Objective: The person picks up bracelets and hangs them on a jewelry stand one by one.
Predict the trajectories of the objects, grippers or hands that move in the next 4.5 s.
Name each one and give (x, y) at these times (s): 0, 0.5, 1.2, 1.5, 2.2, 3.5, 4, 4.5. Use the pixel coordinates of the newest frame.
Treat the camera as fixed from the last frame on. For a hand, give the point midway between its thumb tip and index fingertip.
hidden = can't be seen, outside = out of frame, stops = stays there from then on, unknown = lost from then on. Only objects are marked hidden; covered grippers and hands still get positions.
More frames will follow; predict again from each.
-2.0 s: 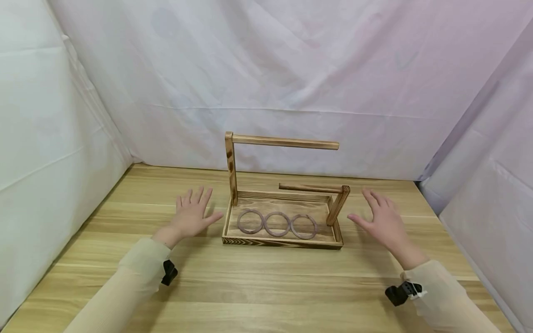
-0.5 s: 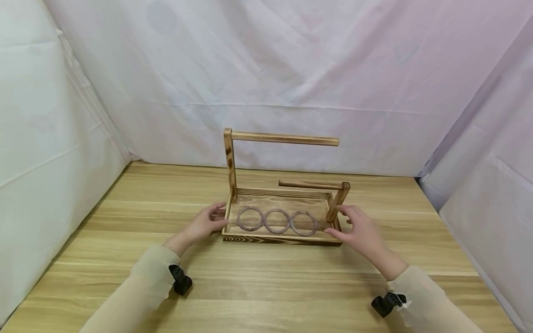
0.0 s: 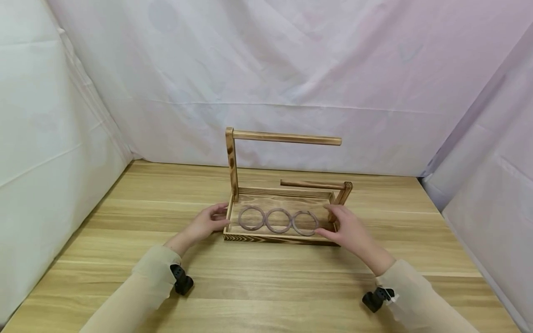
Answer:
pale purple bangle bracelet: (306, 223) (306, 223) (306, 223) (306, 223) (305, 222) (313, 217) (320, 218) (327, 213)
right hand: (321, 219) (308, 219) (298, 222) (298, 222) (298, 222) (309, 217) (318, 214) (325, 208)

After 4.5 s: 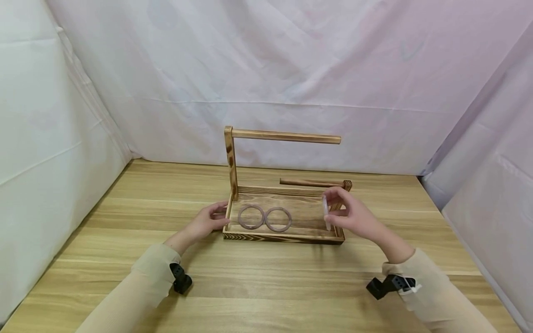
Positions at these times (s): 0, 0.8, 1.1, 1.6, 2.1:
pale purple bangle bracelet: (326, 212) (337, 191) (341, 182) (346, 169) (348, 164)
right hand: (325, 207) (337, 183) (341, 174) (348, 162) (349, 155)

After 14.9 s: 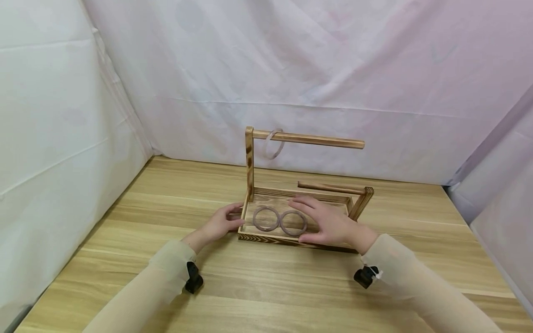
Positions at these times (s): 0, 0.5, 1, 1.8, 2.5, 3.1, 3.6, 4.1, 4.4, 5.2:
pale purple bangle bracelet: (293, 223) (293, 223) (293, 223) (293, 223) (293, 222) (296, 222) (301, 221) (307, 221) (311, 222) (318, 214)
right hand: (294, 222) (291, 220) (287, 221) (285, 225) (286, 226) (290, 222) (294, 221) (300, 222) (304, 223) (315, 214)

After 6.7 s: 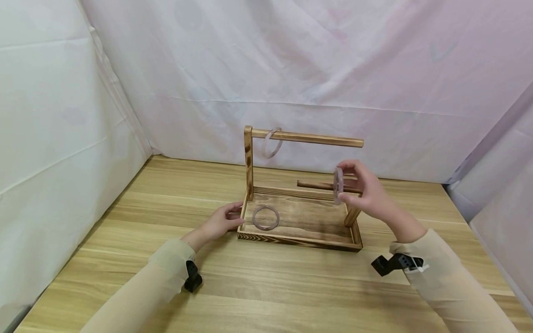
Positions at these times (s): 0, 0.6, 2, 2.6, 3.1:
pale purple bangle bracelet: (338, 186) (352, 176) (367, 155) (364, 148) hidden
right hand: (338, 181) (353, 169) (373, 148) (367, 141) unknown

